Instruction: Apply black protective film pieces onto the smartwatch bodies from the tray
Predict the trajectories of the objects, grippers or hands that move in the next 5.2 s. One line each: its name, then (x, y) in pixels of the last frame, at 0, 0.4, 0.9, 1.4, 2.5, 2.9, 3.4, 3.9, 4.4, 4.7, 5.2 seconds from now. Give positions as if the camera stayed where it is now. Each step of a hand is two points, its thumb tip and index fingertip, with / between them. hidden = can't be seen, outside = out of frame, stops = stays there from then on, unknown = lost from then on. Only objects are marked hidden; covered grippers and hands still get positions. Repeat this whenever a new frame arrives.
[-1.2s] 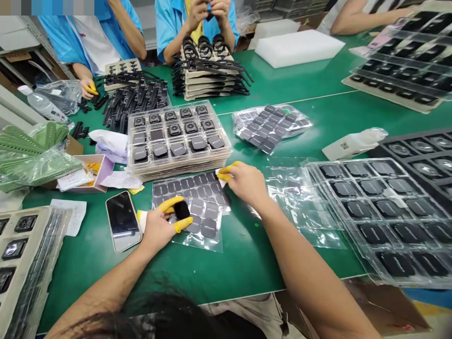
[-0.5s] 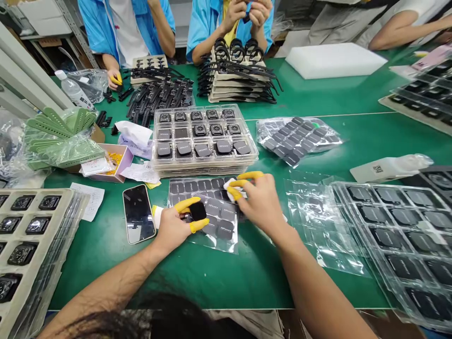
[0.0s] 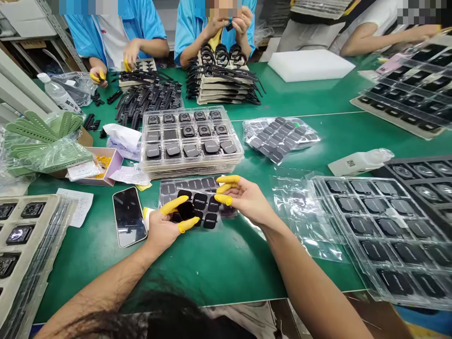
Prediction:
black smartwatch body: (186, 210) (188, 214) (185, 210) (184, 204) (193, 215) (193, 215) (193, 215) (193, 214) (198, 211) (183, 135) (170, 135)
clear sheet of black film pieces: (201, 211) (208, 216) (202, 216) (198, 218) (198, 241) stops
black protective film piece: (213, 205) (219, 202) (214, 202) hidden (193, 214) (192, 214) (193, 214) (193, 213) (198, 211) (182, 134) (170, 134)
left hand: (198, 218)/(187, 197) (200, 225)/(192, 202) (195, 219)/(187, 198) (195, 216)/(185, 195) (199, 225)/(196, 203) (198, 225)/(195, 203) (198, 225)/(195, 203) (200, 227)/(195, 203) (188, 207)/(193, 206) (194, 210)/(198, 210) (194, 210)/(200, 208)
right hand: (214, 198)/(216, 182) (216, 199)/(215, 182) (213, 204)/(209, 185) (229, 187)/(230, 190) (190, 213)/(197, 208) (190, 214)/(197, 208) (189, 213)/(195, 207) (189, 217)/(192, 203) (196, 212)/(196, 203) (179, 135)/(181, 129) (186, 143)/(192, 137)

